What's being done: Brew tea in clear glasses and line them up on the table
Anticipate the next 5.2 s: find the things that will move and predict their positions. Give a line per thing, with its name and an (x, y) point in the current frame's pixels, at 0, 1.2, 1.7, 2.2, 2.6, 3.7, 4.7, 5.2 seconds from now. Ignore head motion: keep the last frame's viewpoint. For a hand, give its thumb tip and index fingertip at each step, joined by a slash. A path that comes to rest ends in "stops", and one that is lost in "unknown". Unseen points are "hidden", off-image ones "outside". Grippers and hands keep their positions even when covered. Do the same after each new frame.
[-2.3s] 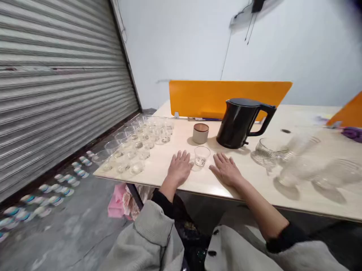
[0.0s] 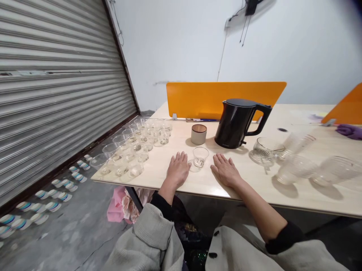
clear plastic cup: (200, 157) (200, 157) (200, 157) (200, 157) (200, 156) (205, 153) (181, 144) (162, 143)
right hand: (213, 165)/(214, 156) (213, 165)/(214, 156) (213, 165)/(214, 156) (209, 168)/(211, 152) (199, 162)/(199, 146) (202, 159)/(207, 145) (178, 148)/(183, 141) (158, 146)/(164, 141)

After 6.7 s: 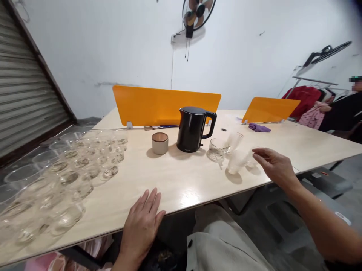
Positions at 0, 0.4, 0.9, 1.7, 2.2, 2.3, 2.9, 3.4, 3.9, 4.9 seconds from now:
clear plastic cup: hidden (237, 161) (237, 161) (184, 157) (162, 163) stops
beige ceramic tea canister: (160, 145) (160, 145) (160, 145) (160, 145) (160, 145) (160, 145) (160, 145) (158, 142) (171, 134) (162, 186)
round wooden lid: (160, 137) (160, 137) (160, 137) (160, 137) (160, 137) (160, 137) (160, 137) (158, 136) (171, 127) (162, 181)
left hand: (161, 209)/(160, 194) (160, 210)/(162, 194) (160, 210)/(161, 194) (161, 207)/(160, 192) (163, 207)/(160, 191) (163, 207)/(160, 191) (154, 191)/(152, 180) (155, 190)/(151, 179) (155, 190)/(150, 179) (172, 193)/(158, 170)
right hand: (252, 154)/(250, 152) (242, 160)/(237, 161) (243, 160)/(239, 161) (189, 160)/(187, 164) (164, 165)/(163, 170) (163, 166)/(162, 171) (170, 140)/(172, 134) (153, 141)/(159, 128) (166, 132)/(174, 118) (156, 194)/(157, 165)

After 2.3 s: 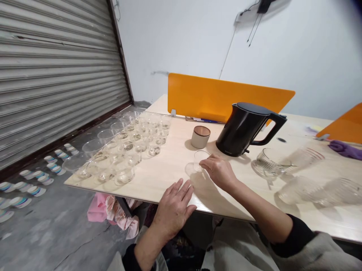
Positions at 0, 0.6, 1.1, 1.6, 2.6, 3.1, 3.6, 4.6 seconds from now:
beige ceramic tea canister: (200, 138) (200, 138) (199, 138) (218, 133) (199, 184) (199, 188) (203, 188) (203, 188)
round wooden lid: (202, 131) (202, 131) (201, 131) (221, 126) (202, 180) (211, 175) (239, 177) (240, 178)
left hand: (193, 204)/(194, 187) (188, 185)/(188, 174) (189, 184)/(187, 172) (189, 184)/(186, 172) (209, 197)/(198, 167) (208, 199)/(195, 170) stops
right hand: (202, 164)/(200, 168) (215, 139)/(216, 133) (195, 135)/(202, 124) (214, 129)/(225, 116) (193, 190)/(200, 162) (202, 181)/(204, 163) (232, 177)/(238, 166) (279, 163)/(288, 169)

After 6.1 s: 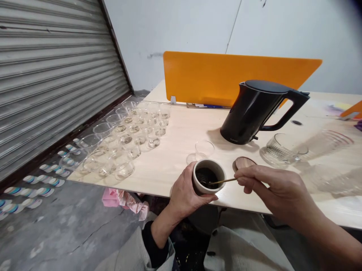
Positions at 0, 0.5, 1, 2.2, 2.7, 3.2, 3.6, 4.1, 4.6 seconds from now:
beige ceramic tea canister: (208, 179) (208, 179) (208, 179) (207, 180) (208, 179) (215, 185) (219, 186) (215, 190) (213, 188)
round wooden lid: (245, 165) (245, 165) (245, 165) (245, 165) (245, 165) (245, 166) (250, 169) (216, 186) (219, 189)
long gold spoon: (225, 181) (229, 166) (236, 146) (304, 145) hidden hidden hidden hidden hidden
left hand: (215, 197)/(197, 162) (217, 196)/(198, 162) (215, 197)/(198, 162) (212, 193)/(197, 163) (214, 195)/(198, 163) (225, 203)/(205, 168) (228, 204)/(207, 169) (224, 197)/(209, 169) (226, 199)/(209, 169)
right hand: (242, 177)/(237, 180) (253, 159)/(249, 165) (263, 143)/(259, 145) (320, 142)/(316, 147) (296, 150)/(301, 140) (237, 169)/(240, 156) (244, 174)/(243, 153) (209, 194)/(203, 169) (209, 204)/(210, 164)

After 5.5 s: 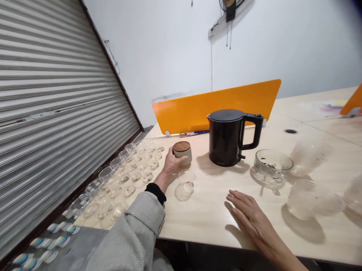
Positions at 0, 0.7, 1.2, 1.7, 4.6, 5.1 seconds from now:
black electric kettle: (226, 138) (226, 138) (226, 138) (226, 138) (242, 191) (242, 190)
left hand: (188, 156)/(179, 147) (191, 159)/(182, 148) (191, 160)/(182, 148) (192, 161)/(185, 147) (216, 227)/(217, 187) (216, 224)/(218, 188)
right hand: (231, 211)/(224, 202) (230, 210)/(223, 199) (271, 158)/(275, 135) (252, 125)/(257, 120) (200, 148)/(220, 149) (199, 148)/(218, 147)

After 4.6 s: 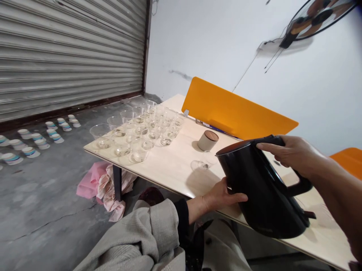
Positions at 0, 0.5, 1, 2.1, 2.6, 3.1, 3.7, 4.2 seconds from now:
black electric kettle: (261, 187) (260, 186) (260, 186) (260, 186) (261, 188) (255, 165) (249, 151) (245, 143)
left hand: (253, 200)/(247, 176) (251, 198)/(245, 177) (251, 199)/(245, 177) (251, 199)/(245, 178) (252, 202)/(239, 177) (239, 187)/(228, 169) (239, 192)/(231, 174) (239, 191)/(233, 178)

